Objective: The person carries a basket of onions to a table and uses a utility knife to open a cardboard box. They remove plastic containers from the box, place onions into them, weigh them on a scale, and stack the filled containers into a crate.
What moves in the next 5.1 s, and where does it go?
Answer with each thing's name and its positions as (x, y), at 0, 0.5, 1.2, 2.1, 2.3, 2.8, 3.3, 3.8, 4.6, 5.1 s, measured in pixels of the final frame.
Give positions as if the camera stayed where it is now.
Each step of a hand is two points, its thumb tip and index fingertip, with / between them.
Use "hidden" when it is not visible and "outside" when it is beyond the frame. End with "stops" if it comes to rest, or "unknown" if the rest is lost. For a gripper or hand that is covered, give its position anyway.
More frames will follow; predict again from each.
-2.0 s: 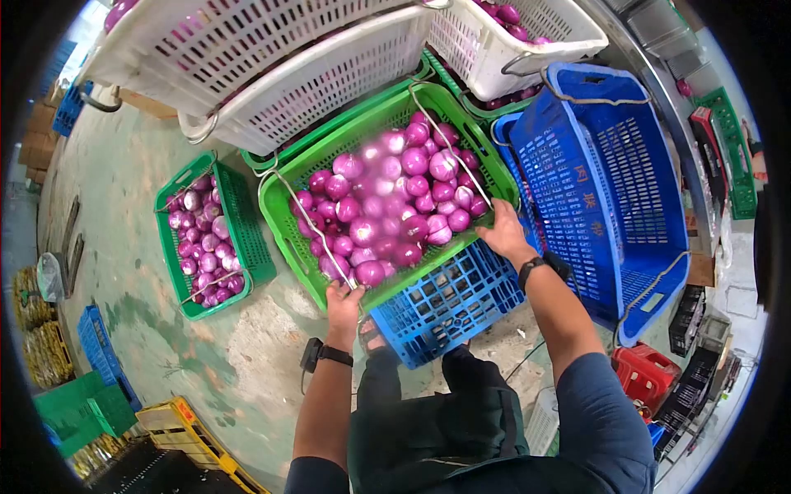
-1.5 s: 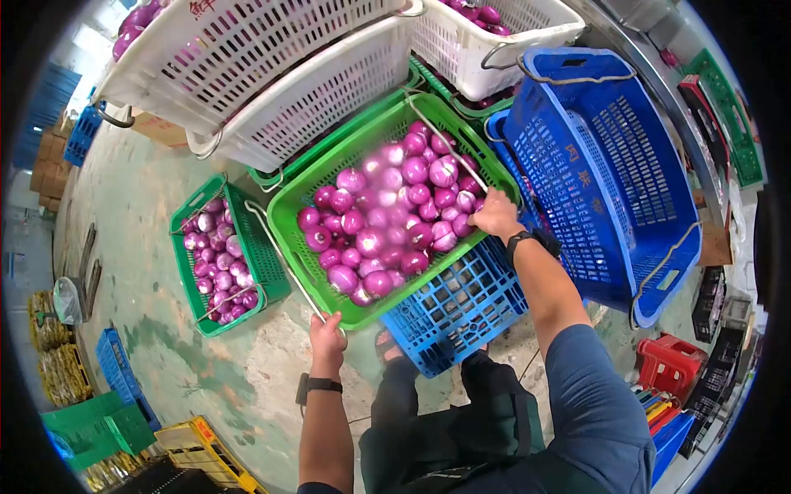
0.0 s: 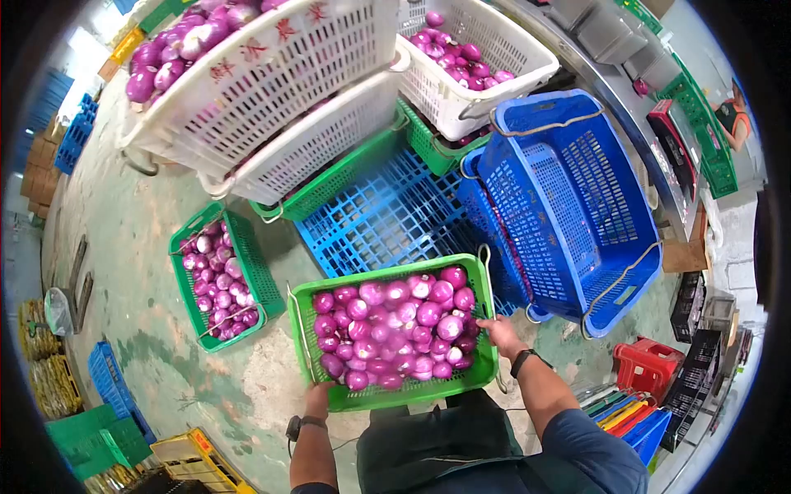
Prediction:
light green onion basket: (393, 333) (401, 367) (459, 388) (661, 220) (660, 195) (650, 165) (609, 198) (610, 191) (624, 195) (587, 189)
left hand: (330, 385)/(327, 380) (287, 431)/(283, 429) outside/(133, 486) (701, 49)/(670, 20) (661, 23)/(635, 7) (621, 10)/(612, 5) (574, 29)/(558, 35) (536, 35)/(526, 42) (527, 37)/(511, 44) (539, 35)/(528, 41)
right hand: (478, 323)/(482, 323) (512, 357)/(524, 357) (663, 490)/(670, 474) (736, 354)/(733, 356) (741, 336)/(736, 345) (736, 288)/(738, 299) (695, 347)/(681, 358) (683, 320)/(677, 324) (692, 353)/(703, 358) (565, 468)/(557, 471)

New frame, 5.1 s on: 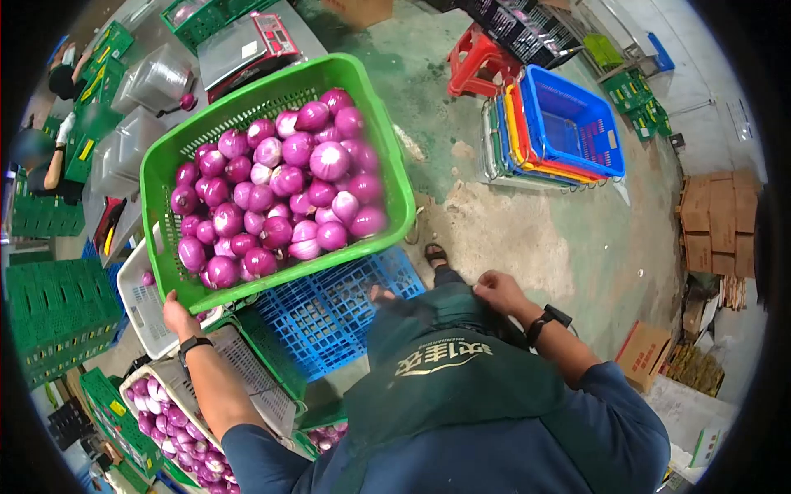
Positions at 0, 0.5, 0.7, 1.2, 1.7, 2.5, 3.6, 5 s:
light green onion basket: (274, 185) (244, 190) (239, 195) (247, 220) (270, 226) (227, 108) stops
left hand: (172, 289)/(177, 289) (212, 291)/(210, 297) (254, 267)/(242, 265) (256, 283)/(248, 283) (267, 297)/(261, 302) (341, 134)/(350, 159) (333, 106)/(344, 115) (281, 77)/(252, 104)
right hand: (476, 289)/(482, 286) (490, 243)/(491, 240) (517, 197)/(516, 194) (500, 145)/(497, 144) (399, 47)/(398, 48) outside outside (256, 28)/(242, 28)

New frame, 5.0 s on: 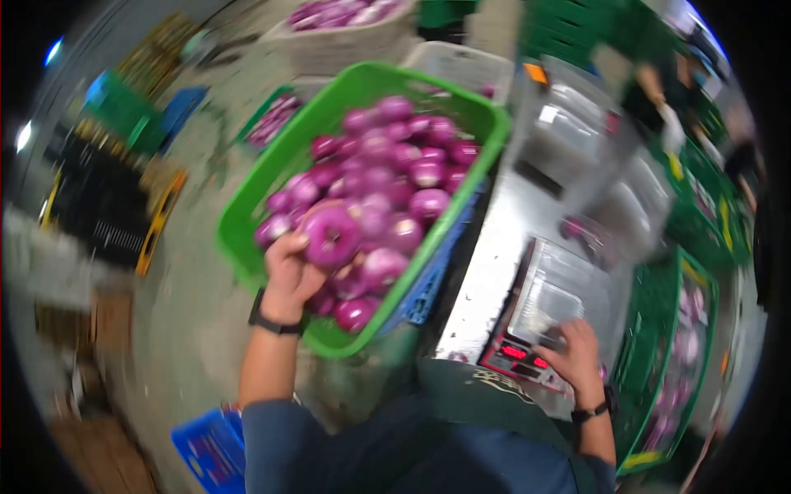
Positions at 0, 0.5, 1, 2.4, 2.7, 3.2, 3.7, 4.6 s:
large peeled red onion: (330, 235) (501, 306) (555, 329) (589, 311) (564, 308) (562, 307) (562, 307) (673, 467)
peeled red onion: hidden hidden hidden (563, 315) (550, 311) (541, 309) (541, 309) (667, 458)
clear plastic clamshell container: (550, 296) (571, 301) (571, 301) (571, 301) (571, 301) (549, 295) (550, 311) (664, 457)
left hand: (301, 239)/(338, 207) (498, 297)/(502, 295) (406, 257)/(380, 225) (566, 340)/(577, 300) (554, 328)/(567, 298) (523, 328)/(518, 311) (515, 319)/(509, 320) (611, 356)/(598, 337)
right hand: (540, 349)/(558, 335) (506, 364)/(563, 298) (575, 360)/(588, 332) (592, 332)/(620, 299) (572, 331)/(596, 304) (605, 286)/(615, 273) (571, 360)/(582, 335) (666, 471)/(667, 480)

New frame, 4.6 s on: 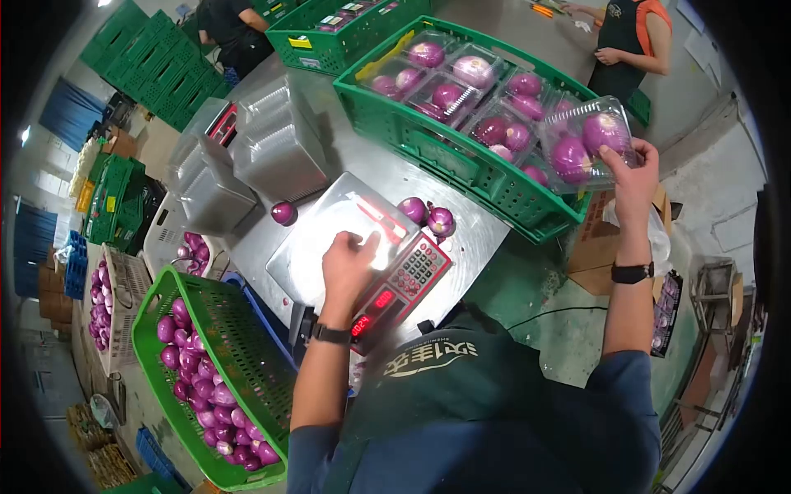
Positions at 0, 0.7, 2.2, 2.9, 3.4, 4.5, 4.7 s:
large peeled red onion: (606, 133) (541, 152) hidden hidden hidden hidden hidden
peeled red onion: (571, 159) (544, 175) hidden hidden hidden hidden hidden
clear plastic clamshell container: (586, 143) (537, 163) hidden hidden hidden hidden hidden
red utility knives: (381, 220) (364, 240) (639, 292) (657, 232) (660, 229) (659, 172) (655, 175)
long whitish plastic bag: (649, 228) (649, 228) (649, 228) (649, 228) (649, 228) (656, 174) (650, 176)
left hand: (377, 236)/(357, 243) (372, 257)/(368, 247) (640, 307)/(638, 303) (661, 241)/(656, 240) (665, 238)/(659, 228) (663, 175)/(659, 175) (657, 177)/(654, 179)
right hand: (607, 145)/(628, 140) (558, 143)/(560, 138) (650, 333)/(650, 329) (666, 309)/(664, 312) (672, 285)/(673, 285) (655, 267)/(653, 267) (640, 270)/(638, 270)

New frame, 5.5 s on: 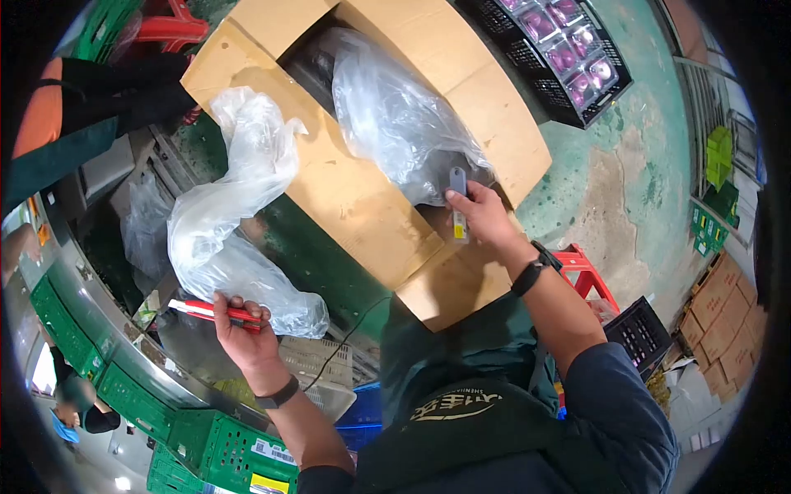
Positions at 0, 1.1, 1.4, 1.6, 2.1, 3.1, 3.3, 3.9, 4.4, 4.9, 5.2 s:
red utility knives: (216, 314) (244, 337) (243, 350) (253, 354) (256, 349) (247, 358) (238, 362) (237, 371) (222, 357) (233, 339) (231, 328)
long whitish plastic bag: (229, 216) (257, 235) (263, 242) (267, 244) (266, 246) (260, 248) (250, 256) (242, 301) (251, 287) (245, 259) (240, 247)
crumpled clear plastic bag: (395, 117) (374, 105) (391, 105) (350, 53) (336, 46) (347, 29) outside (415, 115) (434, 131) (408, 106) (411, 107)
small grey blade case with yellow label: (459, 204) hidden hidden hidden hidden (441, 43) (597, 6) hidden hidden (449, 199) (445, 201)
left hand: (214, 299)/(225, 299) (253, 326)/(263, 325) (257, 340)/(265, 343) (258, 342)/(269, 344) (259, 338)/(272, 341) (245, 345)/(256, 348) (236, 350)/(247, 353) (234, 358)/(242, 360) (208, 351)/(224, 349) (218, 333)/(234, 325) (215, 321)/(236, 315)
right hand: (448, 193)/(449, 198) (418, 173)/(427, 159) (426, 127)/(420, 114) (389, 53)/(398, 49) (361, 40)/(358, 18) (398, 2)/(393, 1) unknown

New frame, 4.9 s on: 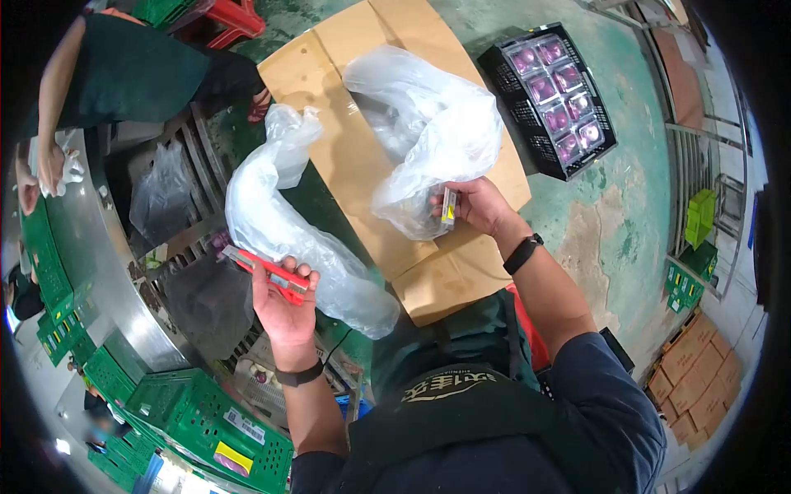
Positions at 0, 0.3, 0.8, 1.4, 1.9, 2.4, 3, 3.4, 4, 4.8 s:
red utility knives: (267, 273) (276, 258) (285, 226) (303, 211) (328, 197) (366, 141) (406, 114) (411, 117) (408, 215) (288, 248)
long whitish plastic bag: (282, 222) (287, 208) (290, 185) (304, 165) (325, 155) (372, 123) (351, 129) (390, 129) (396, 139) (292, 162)
crumpled clear plastic bag: (433, 136) (434, 137) (399, 103) (392, 103) (376, 97) (393, 106) stops
small grey blade case with yellow label: (449, 205) (445, 206) (415, 179) (387, 156) hidden hidden hidden hidden hidden hidden
brown cardboard box: (398, 161) (398, 161) (398, 161) (398, 161) (398, 161) (402, 146) (418, 174) (427, 172) (402, 173) (402, 173)
wrapped stack of clear plastic containers: (414, 178) (414, 178) (414, 178) (414, 178) (414, 178) (414, 178) (414, 178) (414, 178) (396, 168) (374, 157)
left hand: (255, 266)/(273, 261) (263, 250)/(285, 246) (274, 221)/(296, 213) (292, 207)/(328, 209) (331, 190)/(345, 194) (380, 132)/(386, 137) (424, 109)/(422, 114) (423, 116)/(424, 125) (399, 216)/(402, 206) (302, 245)/(300, 241)
right hand: (448, 181)/(438, 178) (455, 177)/(441, 177) (378, 139)/(383, 122) (400, 173)/(406, 160) (362, 128)/(365, 118) (396, 196)/(401, 190) (376, 289)/(379, 264) (377, 275)/(375, 253) (410, 197)/(418, 215) (411, 159)/(405, 161)

